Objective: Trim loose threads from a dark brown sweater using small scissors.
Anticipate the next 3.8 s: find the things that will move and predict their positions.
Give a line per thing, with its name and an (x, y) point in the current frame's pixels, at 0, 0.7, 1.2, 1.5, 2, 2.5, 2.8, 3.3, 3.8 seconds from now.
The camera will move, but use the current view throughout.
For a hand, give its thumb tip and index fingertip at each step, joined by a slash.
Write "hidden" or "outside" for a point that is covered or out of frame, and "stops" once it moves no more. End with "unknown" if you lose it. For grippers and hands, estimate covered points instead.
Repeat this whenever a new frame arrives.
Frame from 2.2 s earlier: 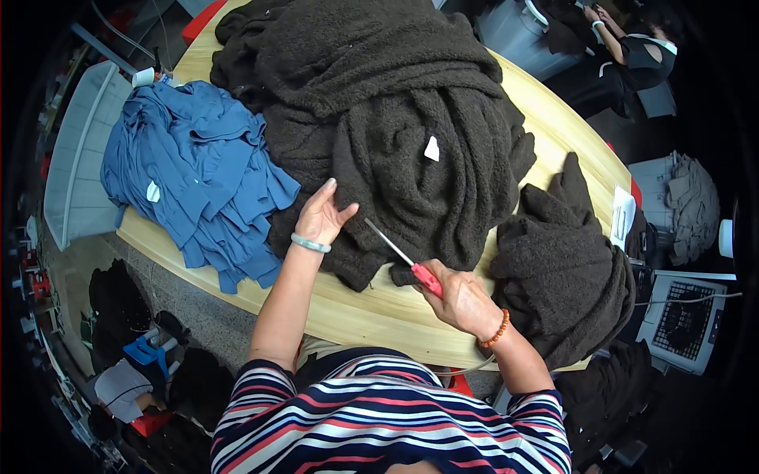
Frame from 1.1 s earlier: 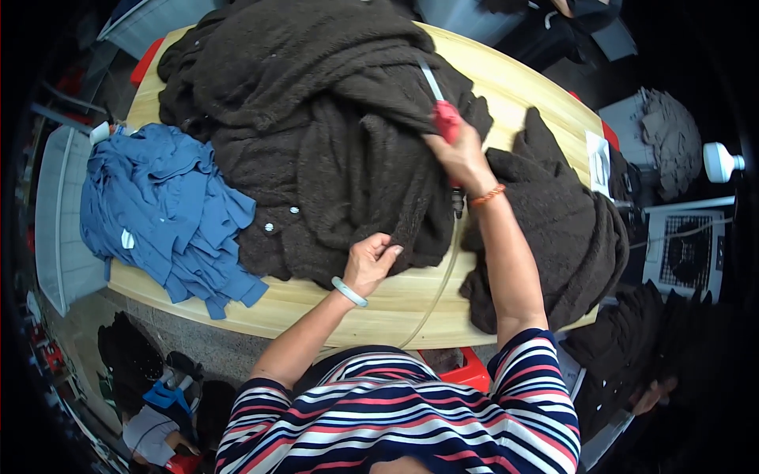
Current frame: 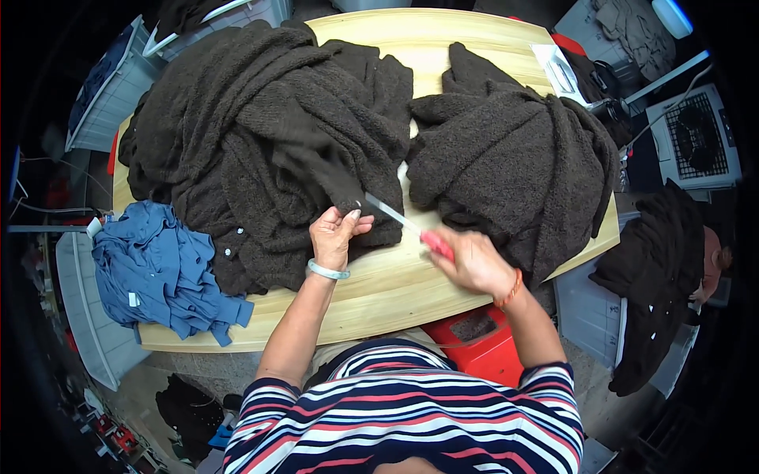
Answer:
red-handled thread trimming tool: (425, 236) (413, 266) (401, 280) (407, 214) (425, 120) (427, 212) (445, 261) (393, 262) hidden
dark brown sweater: (332, 160) (322, 161) (325, 163) (335, 161) (342, 168) (331, 158) (327, 151) (405, 155) (551, 158)
left hand: (356, 209)/(358, 208) (339, 220)/(341, 220) (343, 226)/(343, 217) (394, 251)/(389, 251) (382, 268)/(372, 271) (369, 221)/(370, 229) (364, 216)/(340, 208) (489, 243)/(490, 230) (633, 288)/(650, 262)
right hand: (427, 246)/(432, 232) (421, 282)/(427, 266) (415, 294)/(421, 278) (404, 242)/(411, 212) (406, 146)/(404, 134) (431, 231)/(436, 219) (446, 279)/(453, 268) (425, 284)/(425, 265) (620, 161)/(614, 166)

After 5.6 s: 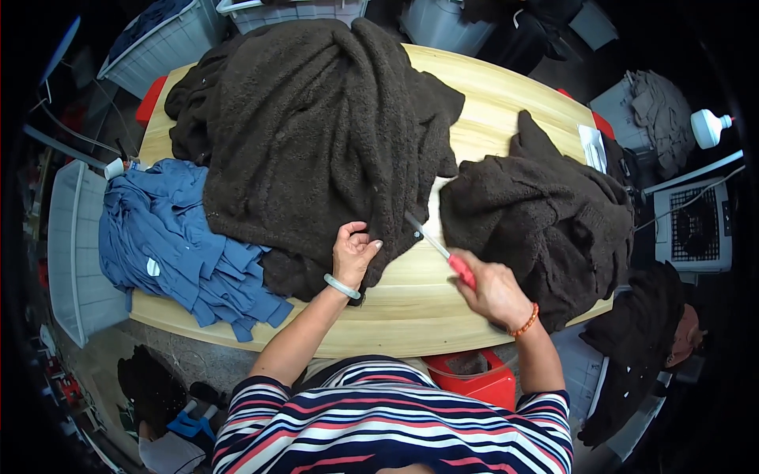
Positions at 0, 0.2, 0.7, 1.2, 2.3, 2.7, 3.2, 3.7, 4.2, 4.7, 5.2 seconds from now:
red-handled thread trimming tool: (453, 261) (440, 310) (442, 284) (425, 260) (432, 291) (462, 266) (429, 244) (400, 236) (385, 244) (394, 232) (373, 267)
dark brown sweater: (320, 148) (332, 149) (335, 157) (345, 146) (336, 144) (326, 171) (310, 152) (323, 151) (318, 152) (327, 154) (328, 155)
left hand: (382, 243)/(366, 224) (375, 246)/(373, 236) (379, 204)/(375, 190) (365, 206)/(365, 201) (365, 222)/(364, 215) (344, 247)/(338, 245) (240, 210)/(236, 204) (332, 174)/(326, 149) (325, 205)/(328, 184) (331, 194)/(326, 169) (320, 244)/(322, 217)
right hand: (453, 282)/(454, 253) (443, 326)/(444, 305) (446, 300)/(445, 280) (433, 277)/(441, 265) (442, 308)/(447, 295) (465, 285)/(462, 266) (432, 262)/(429, 244) (407, 256)/(406, 236) (394, 265)/(398, 251) (397, 251)/(402, 236) (386, 284)/(394, 271)

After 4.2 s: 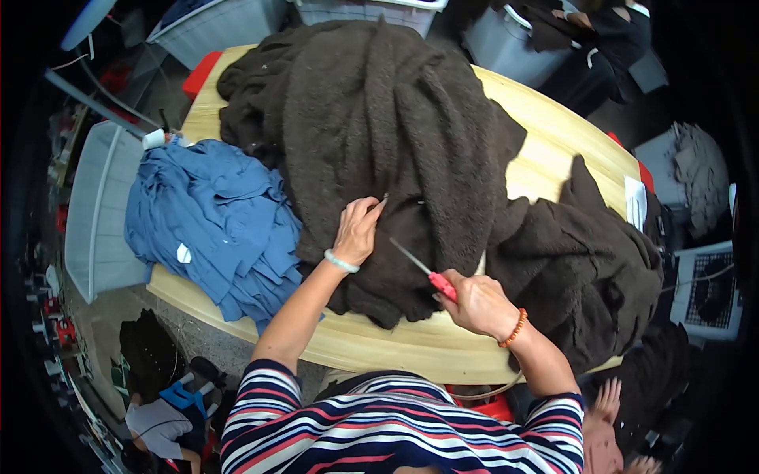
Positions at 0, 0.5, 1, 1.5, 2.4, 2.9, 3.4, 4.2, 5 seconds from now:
red-handled thread trimming tool: (434, 277) (447, 269) (417, 297) (392, 336) (404, 300) (382, 306) (483, 185) (526, 282) (514, 273)
dark brown sweater: (385, 172) (395, 176) (391, 174) (394, 178) (391, 179) (387, 172) (476, 193) (586, 276) (586, 276)
dark brown sweater: hidden hidden hidden hidden hidden hidden (339, 119) (422, 146) (414, 146)
left hand: (378, 222)/(385, 202) (387, 213)/(387, 188) (364, 260)/(373, 234) (336, 288)/(343, 265) (360, 242)/(368, 231) (316, 212)/(305, 195) (538, 339)/(559, 323) (378, 158)/(386, 135) (450, 219)/(453, 207)
right hand: (439, 300)/(445, 286) (447, 288)/(454, 274) (427, 317)/(436, 304) (402, 350)/(411, 335) (412, 314)/(424, 306) (391, 325)/(398, 311) (470, 201)/(494, 177) (520, 301)/(532, 270) (508, 290)/(520, 258)

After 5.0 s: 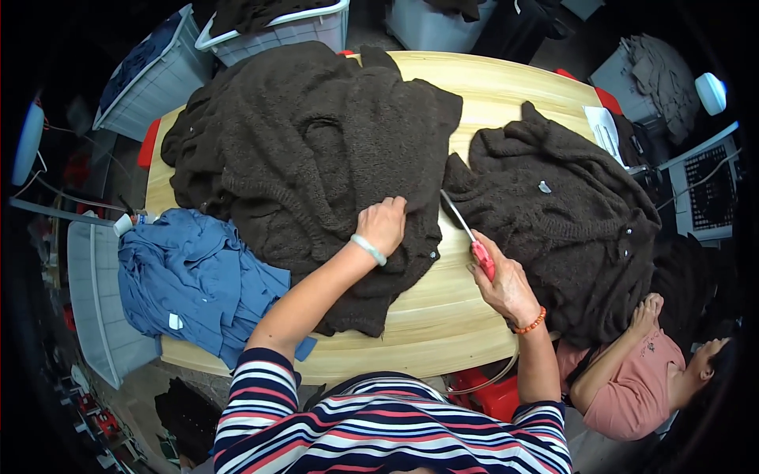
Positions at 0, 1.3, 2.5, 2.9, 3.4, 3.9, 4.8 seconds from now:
red-handled thread trimming tool: (477, 248) (445, 267) (437, 266) (467, 269) (416, 288) (428, 301) (472, 275)
dark brown sweater: (332, 160) (340, 170) (345, 166) (348, 166) (354, 166) (343, 162) (321, 152)
left hand: (401, 213)/(401, 200) (337, 239)/(337, 218) (372, 233)/(352, 191) (385, 227)/(396, 211) (363, 205)/(378, 206) (371, 220)/(392, 219) (267, 130)/(263, 119)
right hand: (476, 267)/(479, 231) (449, 287)/(450, 268) (438, 288)/(442, 267) (465, 286)/(471, 271) (427, 302)/(433, 288) (435, 319)/(434, 302) (468, 292)/(468, 277)

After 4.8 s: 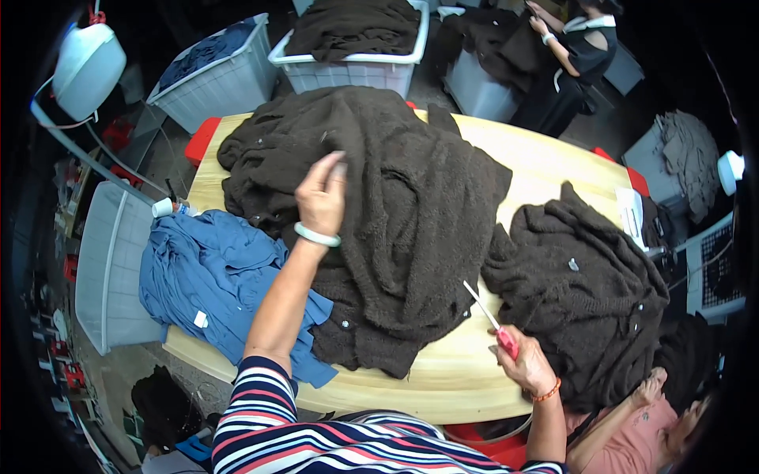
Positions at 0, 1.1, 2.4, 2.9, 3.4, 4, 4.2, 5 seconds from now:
red-handled thread trimming tool: (500, 333) (480, 279) (449, 363) (457, 324) (484, 280) (440, 350) (447, 341) (456, 327)
dark brown sweater: (397, 201) (407, 221) (405, 226) (405, 217) (401, 219) stops
left hand: (343, 167)/(340, 155) (430, 239)/(440, 207) (396, 326)/(407, 306) (419, 243)/(419, 242) (432, 213)/(436, 199) (388, 309)/(403, 290) (384, 313)/(398, 296) (416, 258)/(422, 233)
right hand: (495, 347)/(496, 334) (482, 297)/(488, 290) (453, 380)/(459, 371) (462, 341)/(471, 337) (484, 299)/(493, 293) (449, 367)/(454, 357) (452, 362)/(458, 352) (462, 344)/(470, 335)

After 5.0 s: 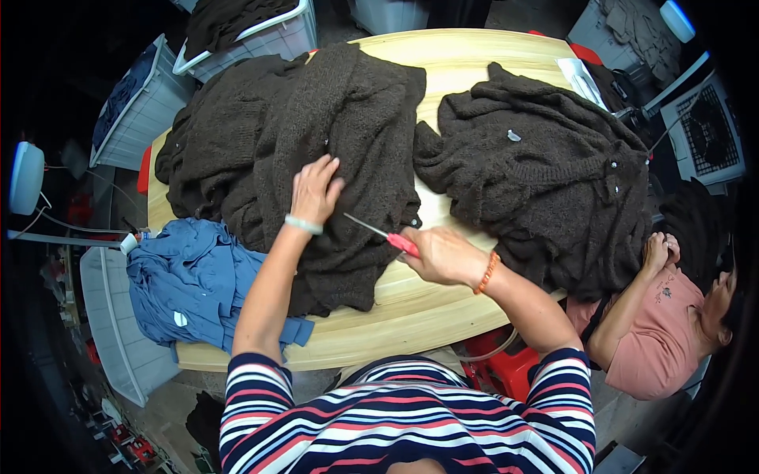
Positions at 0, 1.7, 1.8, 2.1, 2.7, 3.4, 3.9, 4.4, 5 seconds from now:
red-handled thread trimming tool: (393, 239) (417, 237) (415, 228) (402, 218) (414, 232) (416, 192) (410, 200) (403, 167) (399, 163)
dark brown sweater: (332, 160) (547, 165) stops
left hand: (340, 186)/(335, 160) (356, 192)/(349, 188) (356, 193)/(351, 190) (354, 195)/(353, 194) (355, 202)/(352, 200) (352, 155)/(350, 158) (346, 158)/(345, 164) (345, 125)/(334, 128) (345, 142)/(345, 138)
right hand: (405, 256)/(413, 245) (425, 254)/(421, 228) (420, 245)/(417, 220) (413, 232)/(415, 218) (424, 247)/(422, 230) (421, 209)/(421, 191) (419, 217)/(417, 199) (408, 186)/(407, 169) (402, 185)/(406, 174)

